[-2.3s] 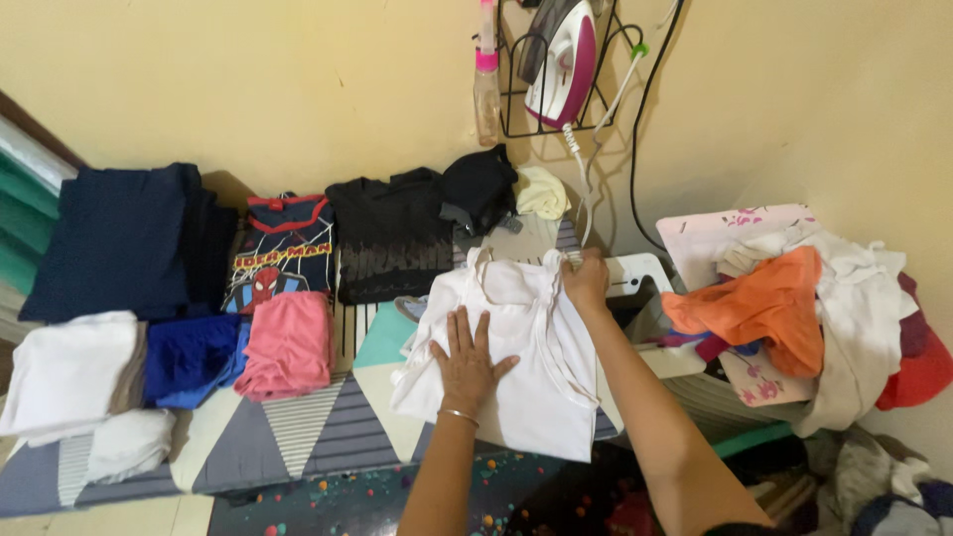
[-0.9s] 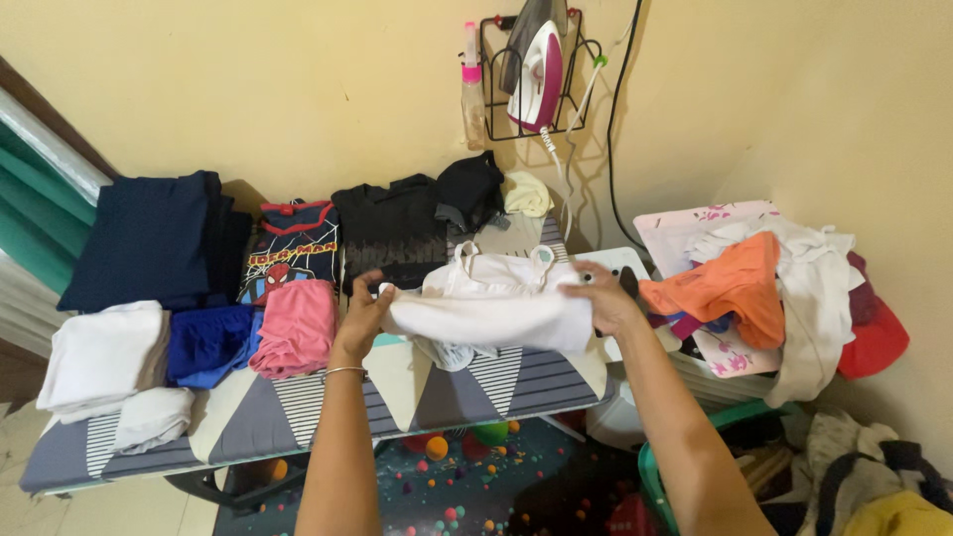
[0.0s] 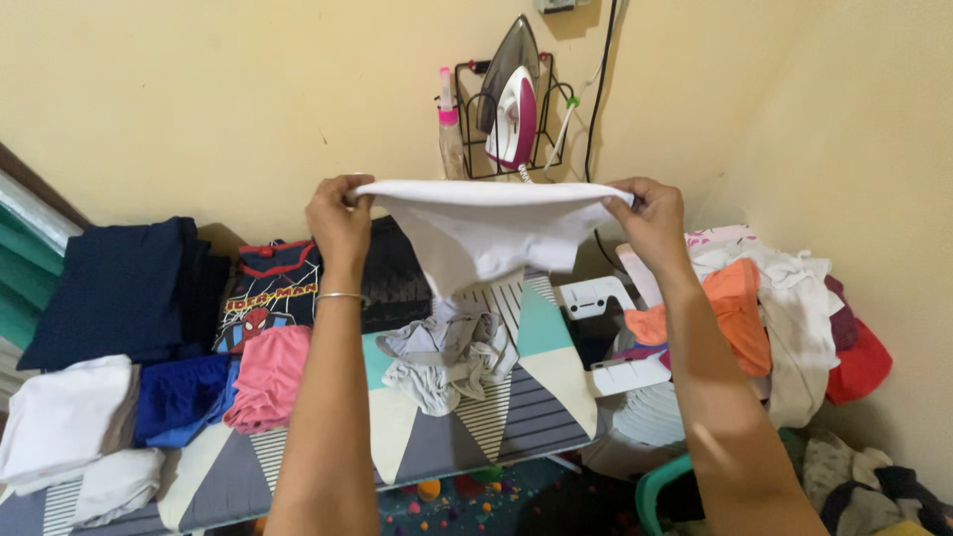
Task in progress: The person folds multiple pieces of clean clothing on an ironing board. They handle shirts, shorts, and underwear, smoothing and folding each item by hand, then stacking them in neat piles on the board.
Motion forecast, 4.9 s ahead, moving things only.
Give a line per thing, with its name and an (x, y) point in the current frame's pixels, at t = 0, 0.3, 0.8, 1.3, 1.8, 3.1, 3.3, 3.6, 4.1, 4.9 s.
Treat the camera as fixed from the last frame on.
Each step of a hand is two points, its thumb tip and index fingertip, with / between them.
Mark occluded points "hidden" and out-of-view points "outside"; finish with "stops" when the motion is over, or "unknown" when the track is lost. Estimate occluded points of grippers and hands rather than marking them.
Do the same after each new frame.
white tank top: (491, 226) (474, 305) (471, 338) (476, 350) (474, 352) (470, 338) (468, 344) (463, 334) (434, 333) (428, 338)
left hand: (370, 197)/(367, 183) (361, 312)/(367, 297) (462, 350)/(447, 317) (497, 343)/(466, 308) (497, 346)/(471, 312) (531, 423)/(513, 359) (531, 455)/(526, 398) (502, 397)/(495, 378) (392, 377)/(387, 371) (398, 375)/(351, 387)
right hand: (606, 205)/(606, 195) (554, 357)/(546, 344) (494, 361)/(501, 324) (479, 284)/(473, 268) (465, 256)/(464, 243) (513, 301)/(552, 299) (519, 304)/(565, 294) (523, 296)/(534, 298) (450, 263)/(467, 252) (433, 312)/(430, 274)

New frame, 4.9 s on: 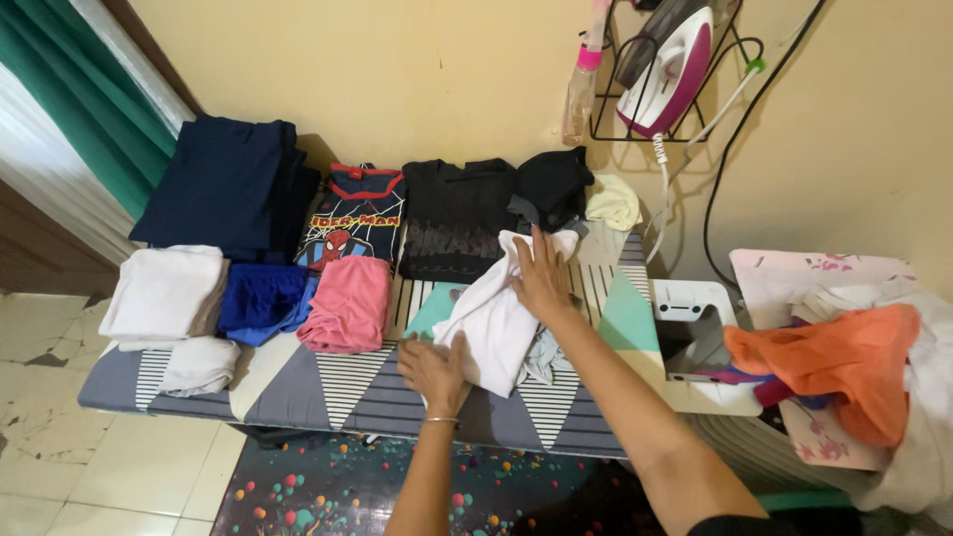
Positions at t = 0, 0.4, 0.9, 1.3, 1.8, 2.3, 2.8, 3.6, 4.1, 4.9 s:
white tank top: (500, 310) (505, 304) (563, 228) (580, 265) (541, 355) (534, 350) (553, 362) (548, 362) (543, 355) (612, 350)
left hand: (462, 340)/(413, 339) (466, 311)/(455, 317) (550, 195)/(555, 195) (520, 242)/(529, 228) (473, 317)/(472, 306) (534, 360)/(504, 317) (545, 375)/(516, 318) (499, 359)/(478, 323) (472, 351)/(439, 347) (588, 341)/(583, 308)
right hand: (511, 283)/(516, 242) (529, 329)/(525, 290) (570, 269)/(585, 231) (637, 292)/(649, 265) (602, 316)/(621, 309) (611, 310)/(622, 307) (631, 325)/(636, 316) (500, 360)/(504, 326) (543, 333)/(579, 303) (626, 345)/(626, 318)

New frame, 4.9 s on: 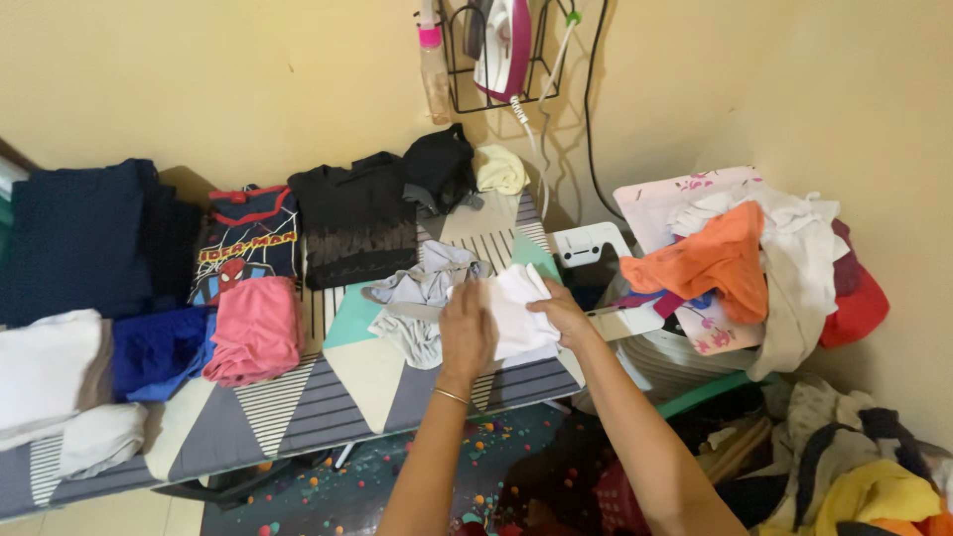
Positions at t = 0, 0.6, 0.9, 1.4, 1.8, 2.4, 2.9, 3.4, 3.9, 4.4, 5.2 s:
white tank top: (506, 313) (510, 327) (506, 321) (503, 317) (398, 310) (75, 395) (18, 370) (14, 375) outside stops
pale gray-blue briefs: (426, 277) (426, 277) (426, 277) (426, 277) (426, 277) (426, 277) (426, 277) (426, 277) (426, 277) (424, 288) (427, 309)
left hand: (488, 310)/(477, 281) (496, 332)/(461, 302) (488, 323)/(447, 310) (475, 297)/(475, 290) (345, 320)/(357, 298) (14, 455)/outside outside (19, 399)/outside (146, 323)/(108, 300) (384, 333)/(367, 303) (396, 322)/(394, 319)
right hand: (527, 306)/(525, 282) (527, 307)/(541, 277) (494, 341)/(492, 307) (520, 316)/(543, 298) (442, 294)/(419, 296) (95, 350)/(85, 338) (44, 329)/(37, 316) (12, 386)/outside (168, 315)/(150, 294) (423, 332)/(422, 315) (430, 328)/(433, 311)

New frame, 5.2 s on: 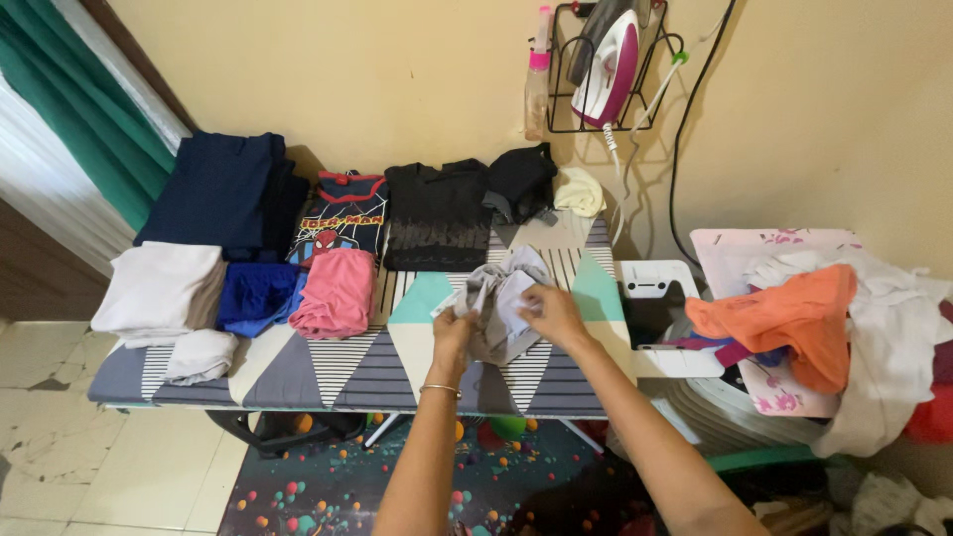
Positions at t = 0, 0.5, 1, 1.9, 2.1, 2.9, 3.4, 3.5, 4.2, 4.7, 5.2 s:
pale gray-blue briefs: (503, 302) (499, 308) (513, 293) (525, 301) (535, 283) (531, 295) (507, 287) (501, 287) (517, 281) (512, 293) (511, 296)
left hand: (478, 305)/(476, 302) (455, 298)/(456, 311) (486, 276)/(506, 282) (511, 275)/(514, 260) (469, 248)/(481, 257) (478, 264)/(479, 272) (422, 255)/(446, 259) (416, 259)/(433, 250) (435, 288)/(461, 304) (427, 275)/(456, 259) (474, 303)/(471, 294)
right hand: (510, 315)/(514, 301) (539, 287)/(550, 283) (532, 243)/(522, 241) (528, 238)/(518, 234) (565, 218)/(557, 212) (534, 229)/(522, 235) (555, 237)/(544, 232) (559, 259)/(544, 240) (603, 231)/(580, 229) (589, 266)/(555, 264) (584, 256)/(594, 243)

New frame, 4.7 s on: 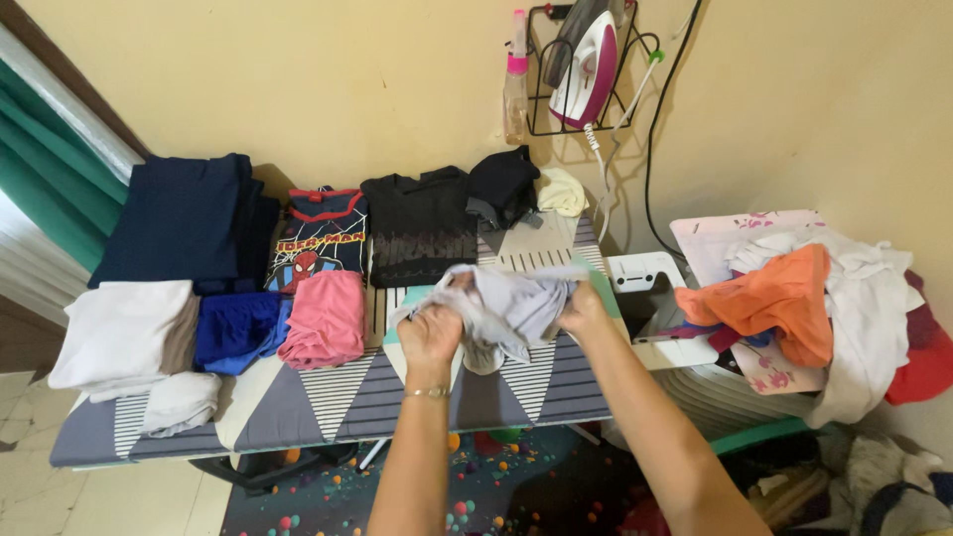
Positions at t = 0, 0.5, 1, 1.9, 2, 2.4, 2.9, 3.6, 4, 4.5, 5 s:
pale gray-blue briefs: (499, 301) (498, 305) (468, 288) (494, 292) (496, 295) (512, 267) (546, 235) (505, 292) (482, 291) (458, 279) (464, 271)
left hand: (413, 293)/(442, 274) (465, 317)/(460, 307) (445, 301)/(418, 308) (371, 250)/(385, 256) (399, 248)/(392, 272) (506, 251)/(469, 256) (417, 281)/(409, 277) (472, 259)/(489, 239) (443, 262)/(438, 255) (363, 242)/(364, 241) (352, 232)/(350, 237)
right hand: (574, 267)/(540, 267) (570, 258)/(578, 244) (508, 300)/(523, 276) (593, 245)/(594, 248) (594, 234)/(598, 242) (526, 218)/(524, 217) (564, 194)/(570, 166) (498, 280)/(484, 225) (497, 304)/(490, 298) (521, 289)/(528, 272) (565, 242)/(557, 229)

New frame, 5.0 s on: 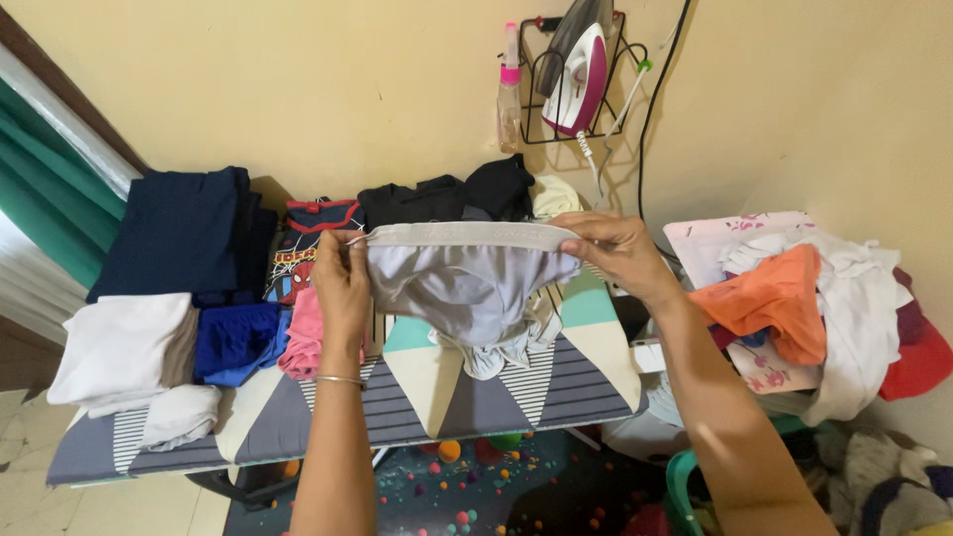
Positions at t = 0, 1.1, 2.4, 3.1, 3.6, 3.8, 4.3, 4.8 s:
pale gray-blue briefs: (469, 275) (494, 279) (472, 326) (471, 320) (471, 318) (467, 315) (451, 318) (455, 312)
left hand: (358, 240)/(356, 245) (390, 271)/(370, 279) (490, 390)/(500, 384) (461, 325)/(449, 323) (506, 329)/(485, 300) (507, 329)/(485, 300) (407, 331)/(391, 318) (441, 301)/(432, 300)
right hand: (568, 245)/(560, 234) (596, 236)/(609, 222) (518, 402)/(508, 382) (478, 292)/(484, 289) (528, 285)/(540, 272) (512, 259)/(521, 251) (436, 322)/(444, 317) (465, 320)/(458, 292)

